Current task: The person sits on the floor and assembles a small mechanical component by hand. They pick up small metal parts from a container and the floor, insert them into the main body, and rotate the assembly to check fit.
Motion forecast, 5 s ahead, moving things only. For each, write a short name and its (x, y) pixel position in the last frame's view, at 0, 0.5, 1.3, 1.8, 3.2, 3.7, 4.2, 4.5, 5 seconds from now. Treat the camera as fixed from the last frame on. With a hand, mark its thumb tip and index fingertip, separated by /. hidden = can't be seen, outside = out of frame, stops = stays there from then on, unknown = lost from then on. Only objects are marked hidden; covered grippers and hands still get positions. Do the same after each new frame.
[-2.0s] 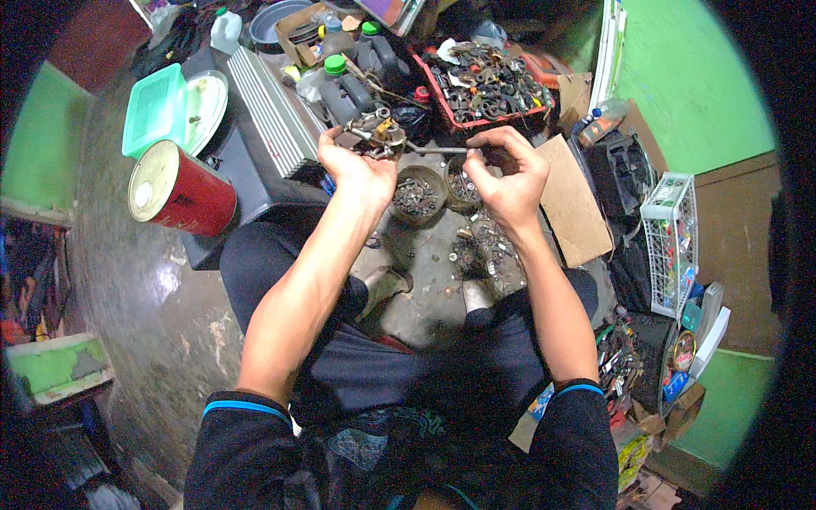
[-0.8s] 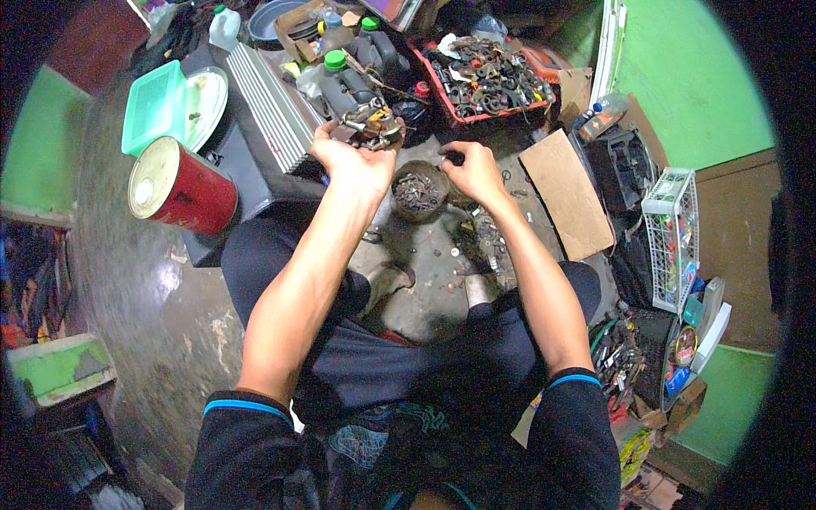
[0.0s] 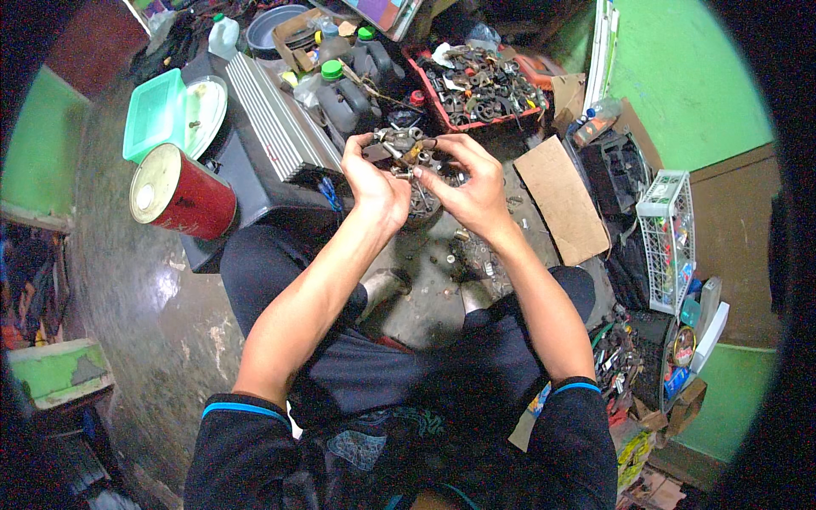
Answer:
handful of small metal parts: (399, 148) (400, 148) (380, 145) (394, 149) (399, 155) (374, 146) (397, 153) (411, 160) (412, 161)
left hand: (365, 135)/(387, 128) (364, 134)/(387, 126) (348, 134)/(373, 125) (364, 135)/(383, 132) (377, 139)/(391, 124) (347, 126)/(372, 118) (370, 125)/(402, 126) (386, 119)/(426, 128) (387, 126)/(423, 129)
right hand: (420, 174)/(434, 142) (421, 162)/(430, 149) (472, 175)/(470, 162) (431, 170)/(434, 138) (438, 163)/(437, 145) (445, 172)/(443, 156) (442, 159)/(446, 132) (436, 177)/(434, 145) (442, 178)/(438, 158)

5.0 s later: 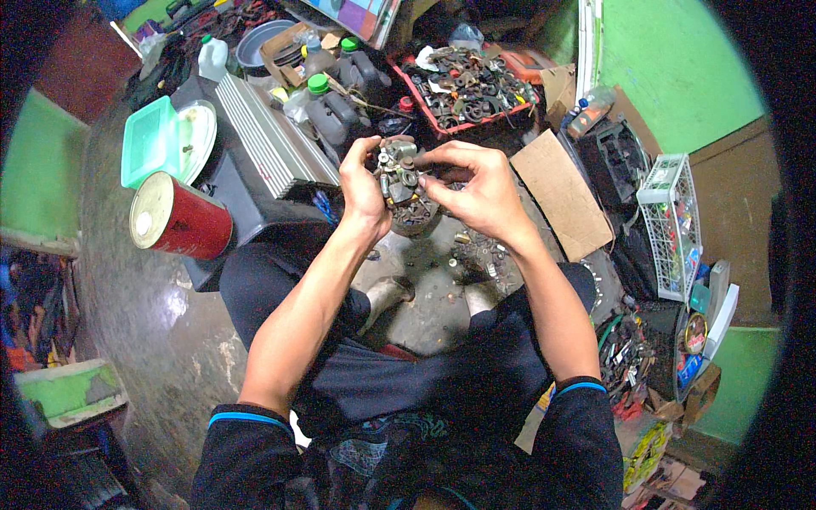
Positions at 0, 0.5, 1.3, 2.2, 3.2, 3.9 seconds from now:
handful of small metal parts: (398, 170) (377, 159) (393, 168) (395, 167) (396, 177) (395, 169)
left hand: (370, 137)/(406, 137) (346, 131)/(384, 123) (370, 139)/(411, 138) (369, 132)/(408, 133) (373, 143)/(404, 145) (373, 140)/(391, 142)
right hand: (428, 185)/(423, 164) (434, 173)/(431, 159) (432, 191)/(418, 172) (424, 183)/(419, 165) (434, 171)/(430, 158) (410, 186)/(411, 162)

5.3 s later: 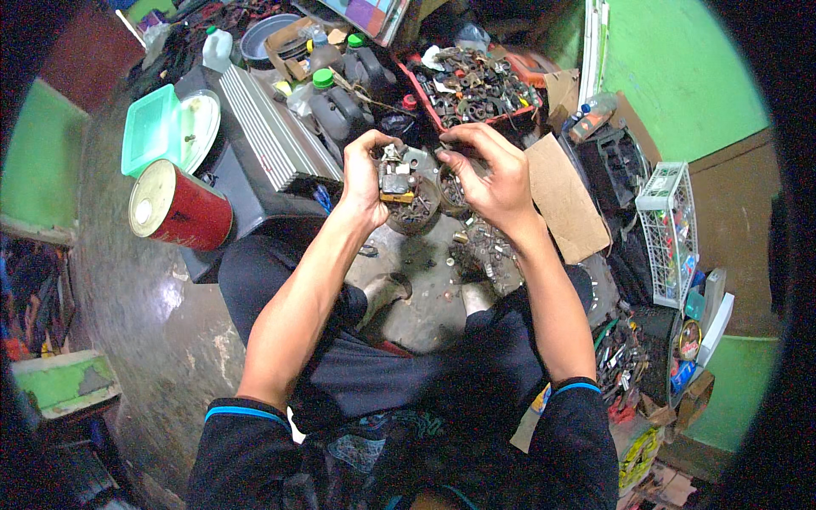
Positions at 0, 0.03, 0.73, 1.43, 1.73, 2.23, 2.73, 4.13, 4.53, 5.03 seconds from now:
handful of small metal parts: (395, 173) (396, 173) (411, 186) (409, 191) (406, 188) (409, 190) (410, 190) (419, 193) (412, 187) (406, 181)
small silver bolt: hidden hidden hidden (472, 139) (438, 161) (425, 170) (452, 143) (455, 143) hidden hidden
left hand: (387, 136)/(405, 141) (385, 134)/(404, 140) (400, 145)/(411, 157) (411, 156)/(419, 169) (406, 152)/(416, 163) (404, 149)/(411, 159) (409, 153)/(413, 161) (420, 170)/(414, 163) (405, 149)/(404, 156) (390, 141)/(394, 159)
right hand: (447, 159)/(449, 141) (448, 158)/(449, 141) (429, 172)/(432, 158) (479, 140)/(479, 130) (449, 161)/(449, 150) (431, 177)/(427, 160) (462, 145)/(461, 138) (455, 146)/(446, 139) (450, 154)/(448, 138) (433, 184)/(430, 167)

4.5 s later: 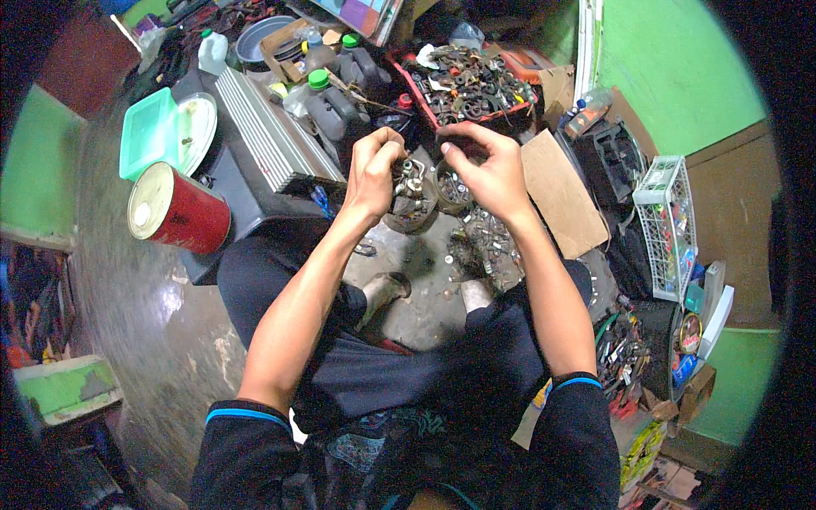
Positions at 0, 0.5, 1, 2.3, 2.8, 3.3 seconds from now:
handful of small metal parts: (407, 185) (401, 180) (392, 166) stops
left hand: (399, 147)/(399, 155) (384, 140)/(388, 158) (369, 134)/(387, 140) (366, 132)/(382, 140) (351, 139)/(371, 144) (348, 139)/(374, 142)
right hand: (444, 151)/(441, 135) (427, 181)/(423, 165) (431, 159)/(433, 143) (429, 156)/(439, 153) (407, 182)/(399, 160) (414, 168)/(413, 158)

